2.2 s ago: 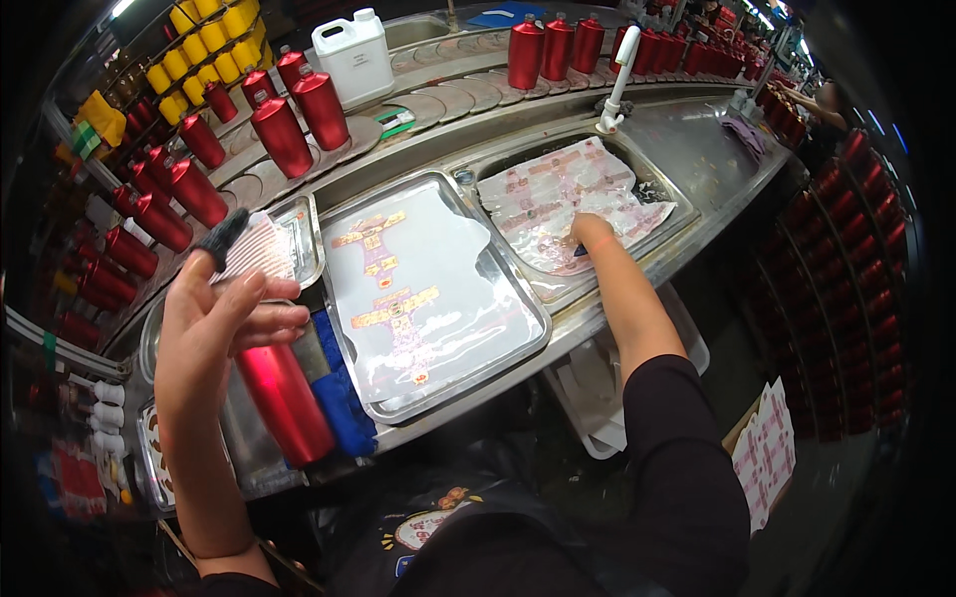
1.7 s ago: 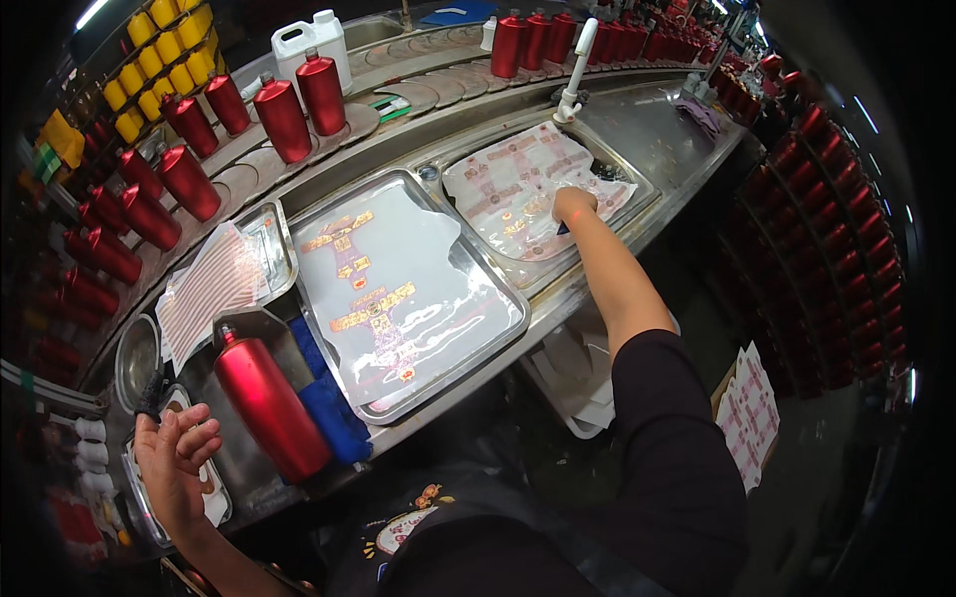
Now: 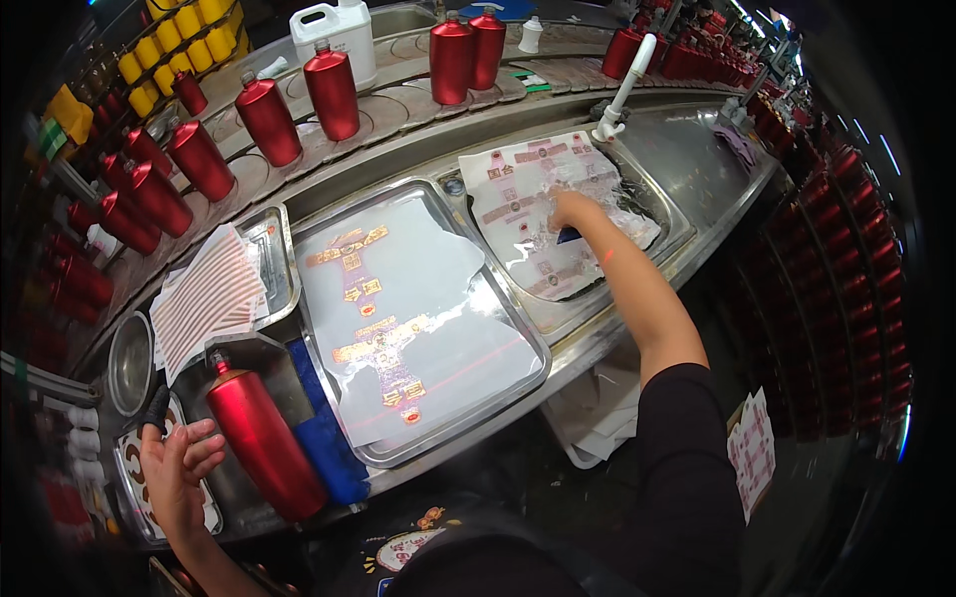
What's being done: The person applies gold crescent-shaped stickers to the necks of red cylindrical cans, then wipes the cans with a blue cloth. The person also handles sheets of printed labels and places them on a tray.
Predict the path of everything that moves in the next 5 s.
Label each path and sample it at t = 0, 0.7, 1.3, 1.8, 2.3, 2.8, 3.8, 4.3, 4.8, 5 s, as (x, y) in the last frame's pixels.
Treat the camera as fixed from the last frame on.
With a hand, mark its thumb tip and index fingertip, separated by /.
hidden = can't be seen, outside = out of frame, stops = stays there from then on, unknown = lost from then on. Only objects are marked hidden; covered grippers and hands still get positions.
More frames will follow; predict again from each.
pink-patterned printed label sheet: (550, 206) (562, 214) (561, 217) (562, 216) (569, 201) (541, 224) stops
small blue scraper: (568, 234) (573, 251) (579, 253) (601, 265) (623, 236) (550, 219) (353, 467) (401, 450) (334, 279) (342, 284)
left hand: (175, 423)/(173, 430) (166, 435)/(167, 440) (169, 435)/(171, 436) (169, 444)/(171, 440) (183, 465)/(189, 458) (164, 435)/(158, 435) (156, 350)/(154, 358) (172, 308)/(160, 307) (212, 216)/(208, 193) (201, 257)/(200, 217)
right hand: (554, 225)/(555, 207) (541, 242)/(566, 224) (558, 254)/(571, 232) (598, 265)/(602, 258) (606, 230)/(618, 214) (526, 174)/(517, 185) (307, 445)/(309, 390) (351, 416)/(348, 380) (268, 241)/(266, 186) (274, 263)/(268, 250)

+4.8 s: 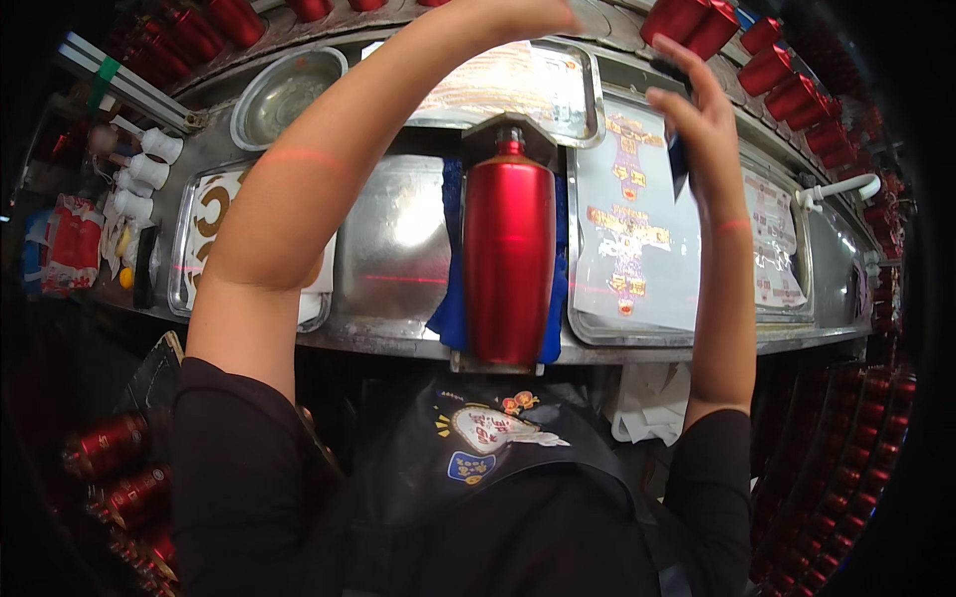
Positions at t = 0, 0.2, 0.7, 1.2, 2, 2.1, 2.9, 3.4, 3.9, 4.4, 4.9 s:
thin gold decal strip: hidden (684, 126) (525, 342) (525, 334) (526, 328) (524, 329) (528, 330) (529, 326) (525, 320) (531, 317) (512, 316)
small blue scraper: (678, 164) (731, 190) (604, 401) (595, 387) (599, 383) (598, 383) (601, 381) (594, 374) stops
left hand: (573, 13)/outside (685, 68)/(661, 26) (486, 345)/(456, 279) (479, 323)/(457, 316) (470, 314)/(450, 253) (471, 318)/(452, 253) (482, 321)/(462, 258) (493, 330)/(468, 262) (488, 358)/(483, 327) (507, 348)/(502, 332) (506, 328)/(486, 274)
right hand: (652, 89)/(656, 43) (687, 121)/(664, 100) (562, 348)/(571, 348) (565, 332)/(573, 338) (573, 329)/(578, 336) (573, 329)/(578, 336) (575, 329)/(580, 336) (567, 321)/(575, 327) (564, 319)/(571, 325) (561, 314)/(568, 320) (553, 323)/(559, 327)

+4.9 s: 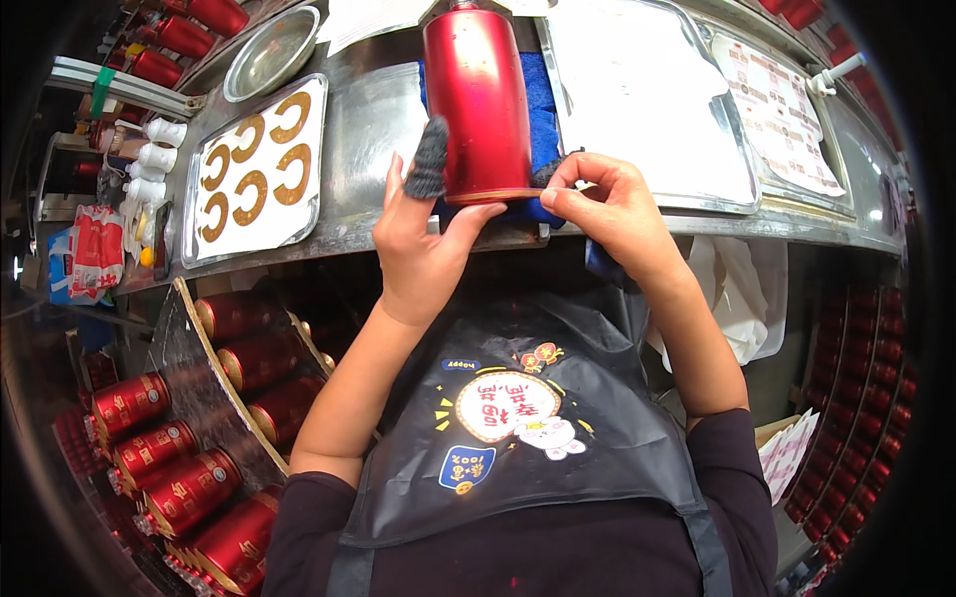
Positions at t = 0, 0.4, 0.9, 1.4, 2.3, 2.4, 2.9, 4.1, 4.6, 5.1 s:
small blue scraper: (600, 261) (615, 255) (608, 255) (609, 257) (603, 254) (602, 252) (613, 254) (605, 245) stops
left hand: (495, 213)/(457, 150) (479, 239)/(462, 203) (488, 233)/(495, 206) (476, 227)/(442, 178) (496, 214)/(520, 180) (497, 196)/(493, 142) (475, 230)/(460, 204) (465, 230)/(454, 204) (487, 217)/(502, 183) (478, 217)/(451, 174)
right hand: (545, 197)/(555, 203) (560, 186)/(571, 196) (557, 189)/(566, 196) (554, 195)/(564, 201) (550, 191)/(559, 198) (550, 189)/(555, 196) (560, 186)/(569, 197) (552, 178)/(557, 189) stops

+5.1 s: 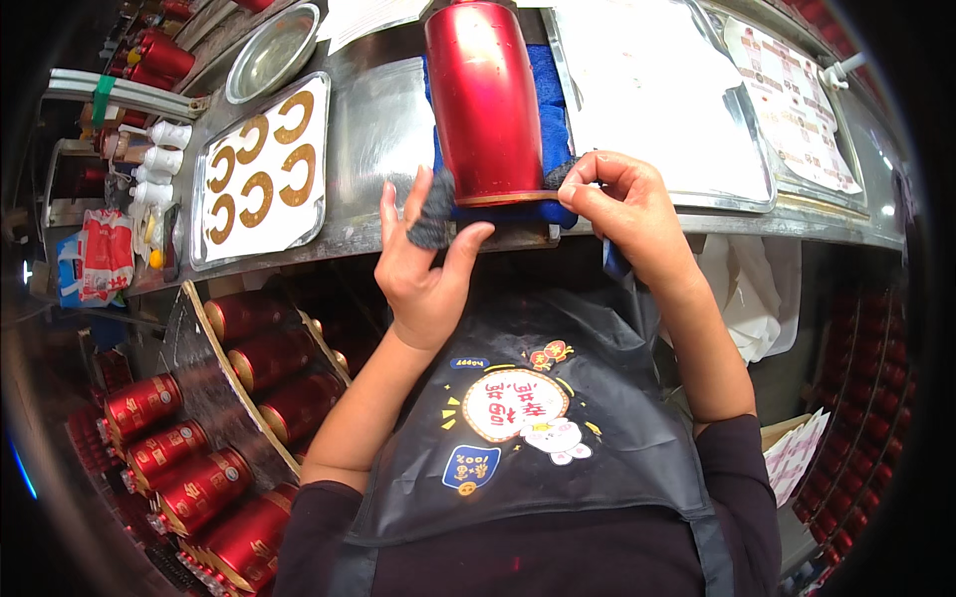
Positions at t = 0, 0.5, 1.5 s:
left hand: (488, 227)/(459, 184) (491, 227)/(498, 196) (487, 235)/(473, 207)

